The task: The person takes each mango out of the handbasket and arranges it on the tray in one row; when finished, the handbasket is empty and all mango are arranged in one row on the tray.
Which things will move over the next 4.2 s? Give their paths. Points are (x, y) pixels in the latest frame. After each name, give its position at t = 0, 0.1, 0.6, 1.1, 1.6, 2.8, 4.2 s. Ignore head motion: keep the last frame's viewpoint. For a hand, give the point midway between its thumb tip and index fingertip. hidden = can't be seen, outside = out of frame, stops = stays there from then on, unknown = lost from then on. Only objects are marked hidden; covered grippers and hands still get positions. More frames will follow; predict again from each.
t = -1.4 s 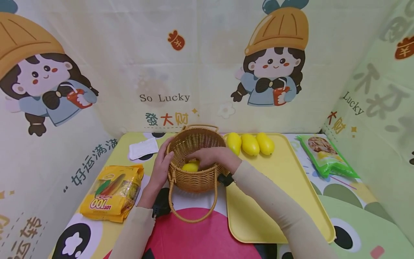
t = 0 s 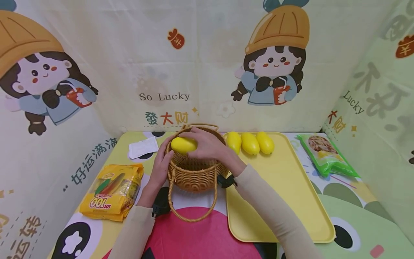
yellow mango: (184, 145) (185, 143) (192, 134) (205, 134) (224, 129) (264, 130) (280, 141)
right hand: (182, 145) (183, 143) (188, 134) (204, 133) (223, 129) (266, 128) (285, 140)

